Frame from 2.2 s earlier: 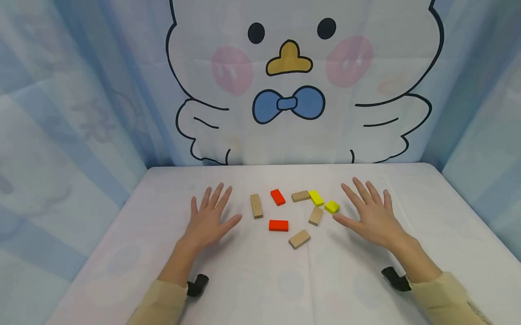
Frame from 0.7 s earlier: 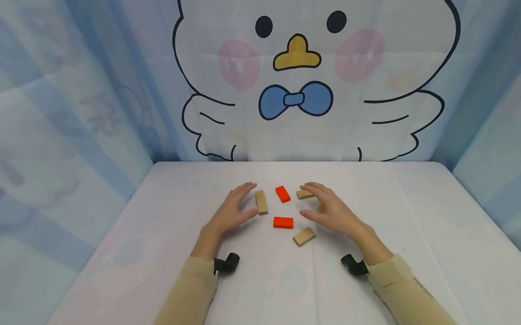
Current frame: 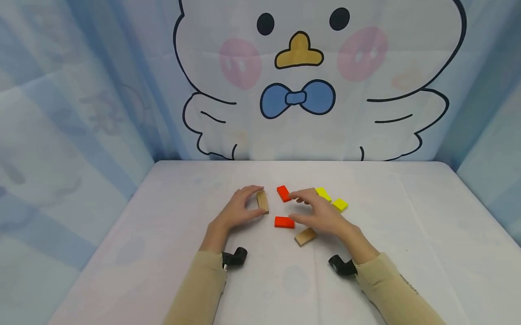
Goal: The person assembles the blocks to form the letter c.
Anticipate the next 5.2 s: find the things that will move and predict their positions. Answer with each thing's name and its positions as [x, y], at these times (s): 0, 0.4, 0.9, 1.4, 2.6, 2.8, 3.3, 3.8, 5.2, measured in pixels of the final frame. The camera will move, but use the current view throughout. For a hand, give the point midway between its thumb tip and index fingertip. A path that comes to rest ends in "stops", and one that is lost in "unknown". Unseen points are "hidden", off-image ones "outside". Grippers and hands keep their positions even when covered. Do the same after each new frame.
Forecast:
plain wooden block: [263, 202] [264, 203] [270, 204] [271, 204] [274, 205] stops
left hand: [266, 199] [267, 202] [271, 203] stops
right hand: [290, 207] [288, 218] [288, 224] [289, 226] [286, 229] [286, 230] [284, 230] [287, 226] [307, 234]

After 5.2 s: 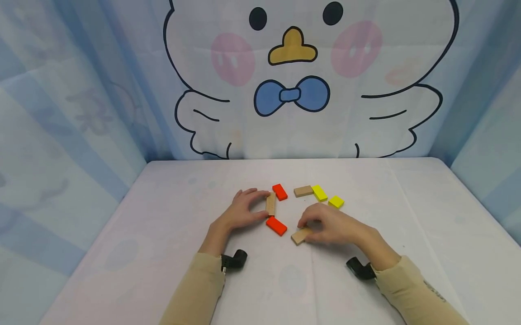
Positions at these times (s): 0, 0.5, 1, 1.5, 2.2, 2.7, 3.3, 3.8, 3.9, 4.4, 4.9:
right hand: [304, 233] [303, 234] [298, 238] [296, 239] [297, 238] [296, 238] [299, 224] [307, 213] [309, 211] [315, 210] [318, 212]

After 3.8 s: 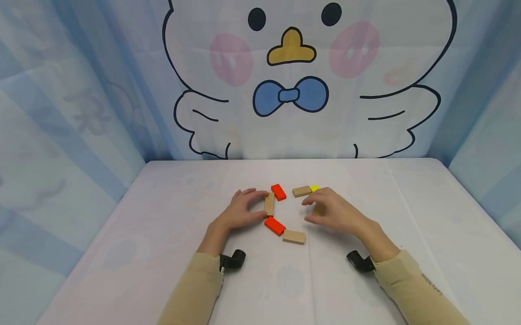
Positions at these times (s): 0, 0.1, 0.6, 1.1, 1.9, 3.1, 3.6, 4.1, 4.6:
plain wooden block: [318, 211] [318, 211] [318, 211] [318, 213] [316, 223] [314, 229] stops
right hand: [306, 213] [308, 212] [313, 210] [317, 213] [314, 224] [312, 232] [312, 231] [312, 232] [314, 225]

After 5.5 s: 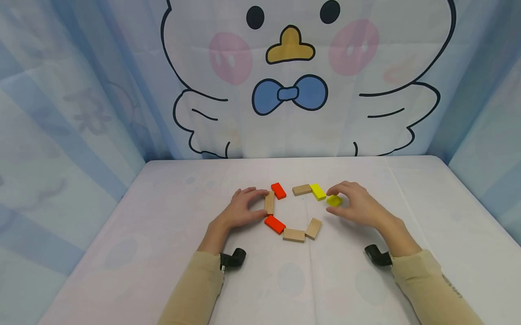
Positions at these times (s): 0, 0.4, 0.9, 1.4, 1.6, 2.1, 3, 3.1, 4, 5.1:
short yellow block: [335, 201] [335, 201] [334, 201] [333, 201] [331, 203] [325, 207] [318, 211] [318, 211] hidden hidden
right hand: [329, 203] [334, 201] [336, 203] [335, 204] [333, 206] [328, 210] [323, 213] [322, 213] unknown

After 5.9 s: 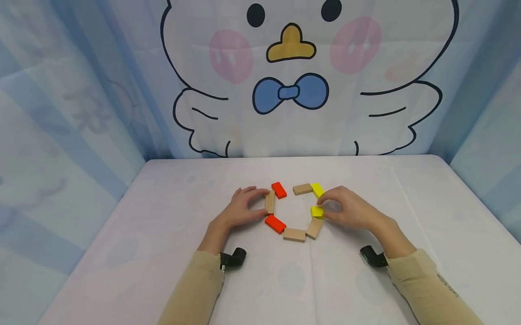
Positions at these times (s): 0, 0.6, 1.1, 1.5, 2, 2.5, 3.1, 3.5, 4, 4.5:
right hand: [322, 210] [317, 197] [309, 187] [301, 183] [291, 180] [284, 182] [279, 187] [279, 192] stops

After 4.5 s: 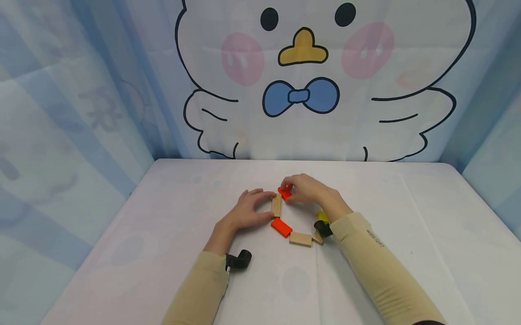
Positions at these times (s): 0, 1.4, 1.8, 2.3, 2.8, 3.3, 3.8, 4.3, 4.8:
right hand: [285, 196] [290, 189] [288, 190] [285, 191] [286, 191] [287, 189] [287, 187] [286, 181] [285, 186]

